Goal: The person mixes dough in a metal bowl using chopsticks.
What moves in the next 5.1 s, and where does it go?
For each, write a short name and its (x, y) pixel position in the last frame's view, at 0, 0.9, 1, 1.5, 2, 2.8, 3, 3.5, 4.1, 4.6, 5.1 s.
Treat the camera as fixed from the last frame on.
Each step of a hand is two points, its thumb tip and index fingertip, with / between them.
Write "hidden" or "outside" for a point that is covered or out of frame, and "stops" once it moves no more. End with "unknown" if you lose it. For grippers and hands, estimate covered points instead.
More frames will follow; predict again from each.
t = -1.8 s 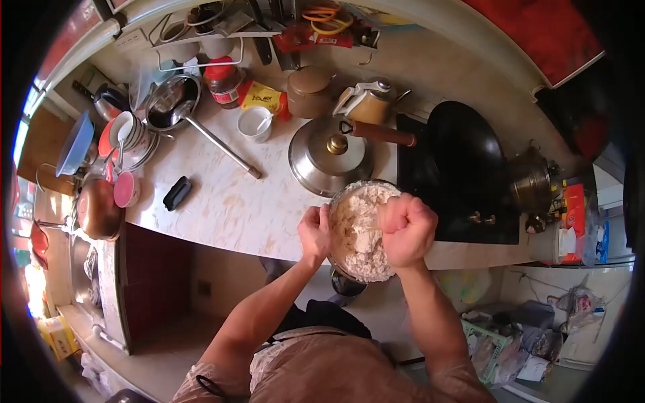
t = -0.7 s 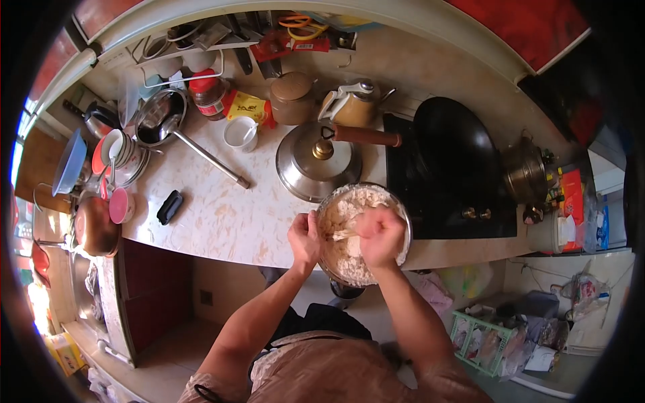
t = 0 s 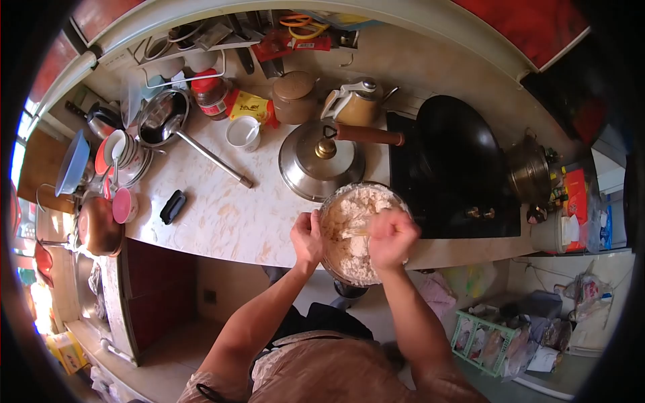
pair of wooden chopsticks: (360, 232) (344, 229) (351, 230) (347, 230) (344, 229) (352, 228) (357, 224) (366, 220) (378, 215) (364, 213) (369, 216)
right hand: (402, 206)/(390, 231) (364, 214)/(362, 235) (381, 216)/(376, 239) (373, 212)/(370, 233) (366, 230)/(371, 245) (383, 213)/(374, 232) (400, 212)/(388, 233) (373, 216)/(369, 237) (411, 197)/(402, 219) (387, 196)/(382, 217) (402, 188)/(391, 213)

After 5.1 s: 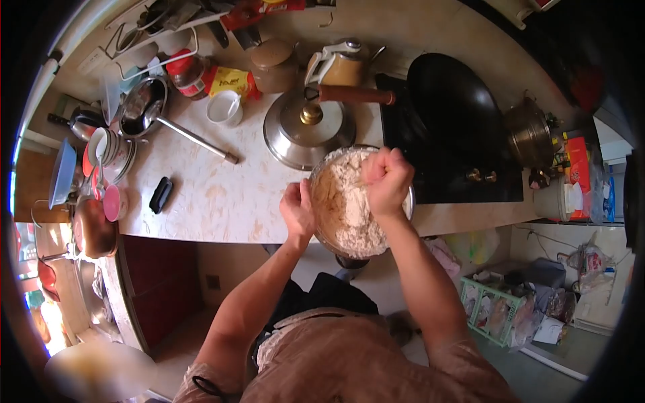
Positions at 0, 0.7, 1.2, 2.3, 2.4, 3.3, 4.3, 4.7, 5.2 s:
pair of wooden chopsticks: (360, 181) (365, 203) (368, 219) (348, 207) (346, 206) (369, 215) (382, 207) (390, 207) (380, 207)
right hand: (395, 147)/(384, 177) (353, 213)/(357, 233) (409, 219)/(393, 239) (358, 208)/(363, 222) (377, 217)/(376, 233) (434, 241)/(414, 256) (453, 205)/(425, 230) (459, 198)/(433, 224) (441, 194)/(421, 220)

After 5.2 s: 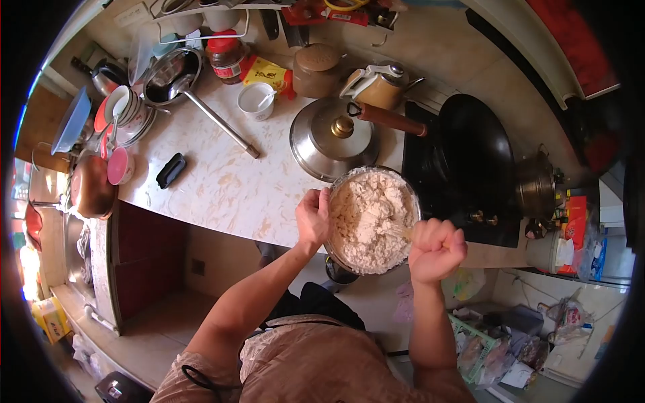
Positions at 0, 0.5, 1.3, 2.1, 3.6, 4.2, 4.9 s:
pair of wooden chopsticks: (405, 233) (404, 228) (424, 238) (424, 255) (390, 255) (399, 275) (382, 262)
right hand: (462, 231)/(438, 251) (459, 233)/(433, 253) (475, 240)/(450, 260) (447, 264)/(445, 267) (404, 283)/(407, 285) (415, 299)/(411, 299) (382, 280)/(378, 287)

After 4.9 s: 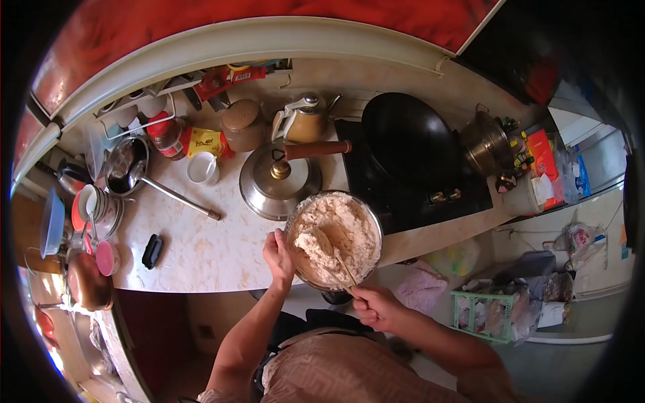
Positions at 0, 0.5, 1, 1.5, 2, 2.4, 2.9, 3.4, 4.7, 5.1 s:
pair of wooden chopsticks: (349, 274) (334, 271) (341, 263) (367, 270) (358, 279) (358, 275) (365, 283) (365, 275) (319, 261) (330, 264)
left hand: (277, 230)/(287, 241) (279, 228)/(289, 241) (279, 229)/(286, 243) (279, 228)/(286, 241) (328, 289)/(326, 283) (350, 295)/(363, 275) (363, 298)/(373, 278) (348, 274)/(354, 260) (280, 233)/(283, 235) (280, 234)/(283, 234)
right hand: (354, 289)/(353, 296) (324, 283)/(327, 297) (331, 282)/(336, 299) (372, 292)/(374, 299) (365, 296)/(356, 307) (366, 285)/(363, 298) (374, 298)/(360, 307) (374, 271)/(377, 269) (340, 266)/(341, 276) (358, 261)/(359, 277)

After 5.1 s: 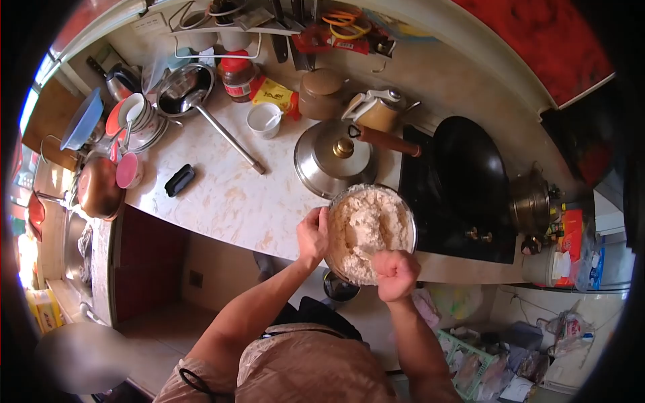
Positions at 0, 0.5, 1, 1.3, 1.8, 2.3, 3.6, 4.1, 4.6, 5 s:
pair of wooden chopsticks: (372, 256) (389, 260) (366, 251) (365, 248) (367, 248) (368, 244) (399, 260) (430, 262) (381, 284) (418, 273)
right hand: (402, 262)/(392, 279) (435, 271)/(411, 286) (389, 241)/(382, 262) (399, 239)/(389, 264) (400, 238)/(390, 262) (394, 231)/(388, 257) (390, 248)/(392, 254) (433, 263)/(435, 257) (383, 286)/(380, 290) (420, 268)/(420, 276)

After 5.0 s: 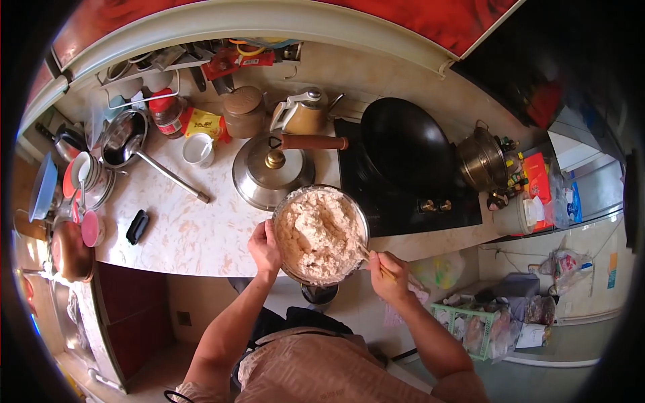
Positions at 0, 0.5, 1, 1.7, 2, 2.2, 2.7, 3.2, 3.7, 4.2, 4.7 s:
pair of wooden chopsticks: (373, 260) (371, 265) (352, 246) (350, 270) (354, 262) (364, 246) (369, 213) (355, 288) (363, 250) (326, 236) (341, 214)
left hand: (268, 221)/(275, 226) (270, 222)/(276, 225) (269, 221)/(277, 226) (275, 211)/(276, 215) (280, 208)/(282, 212) stops
right hand: (374, 255)/(377, 262) (373, 254)/(368, 263) (355, 232)/(349, 242) (350, 262)/(351, 270) (350, 262)/(358, 266) (364, 242)/(367, 244) (383, 198)/(370, 208) (351, 278)/(345, 280) (357, 237)/(355, 251) (319, 231)/(321, 231) (336, 207)/(338, 217)

